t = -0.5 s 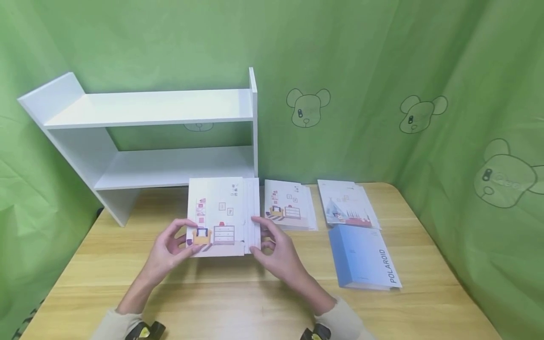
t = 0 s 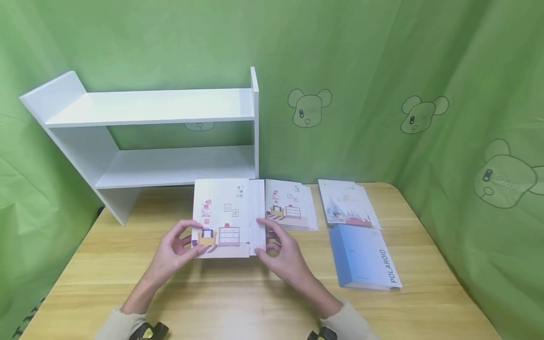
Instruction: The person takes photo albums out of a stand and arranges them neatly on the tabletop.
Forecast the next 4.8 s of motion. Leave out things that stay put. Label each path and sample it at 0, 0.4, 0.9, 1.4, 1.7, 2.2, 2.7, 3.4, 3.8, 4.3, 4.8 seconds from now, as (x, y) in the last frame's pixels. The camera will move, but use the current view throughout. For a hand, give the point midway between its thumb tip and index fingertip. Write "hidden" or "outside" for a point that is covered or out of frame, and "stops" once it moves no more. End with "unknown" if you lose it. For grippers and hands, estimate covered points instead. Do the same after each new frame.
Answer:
white photo album with cartoon room cover: (228, 218) (231, 220) (238, 223) (242, 226) (245, 228) (252, 232) (258, 236) (265, 239) (269, 241) (276, 243) (281, 248)
left hand: (217, 238) (221, 240) (227, 242) (232, 244) (234, 246) (241, 251) (248, 253) (256, 257) (260, 258) (267, 259) (273, 263)
right hand: (271, 234) (274, 236) (279, 238) (284, 241) (286, 243) (292, 243) (298, 246) (305, 249) (309, 252) (316, 254) (320, 259)

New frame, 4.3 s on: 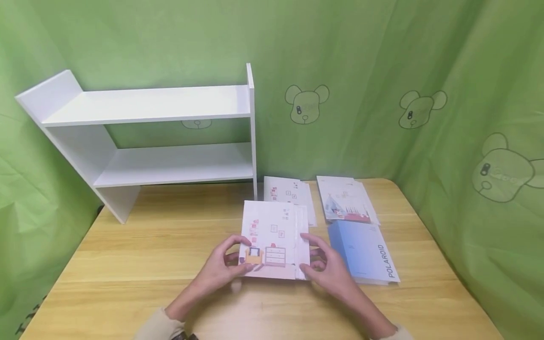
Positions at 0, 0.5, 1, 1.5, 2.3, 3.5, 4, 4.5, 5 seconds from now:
white photo album with cartoon room cover: (275, 240) (280, 245) (284, 248) (287, 250) (290, 253) (292, 254) stops
left hand: (265, 255) (271, 260) (275, 263) (278, 266) (281, 269) (282, 271) stops
right hand: (314, 250) (318, 255) (323, 257) (326, 258) (329, 262) (330, 262) (331, 264) stops

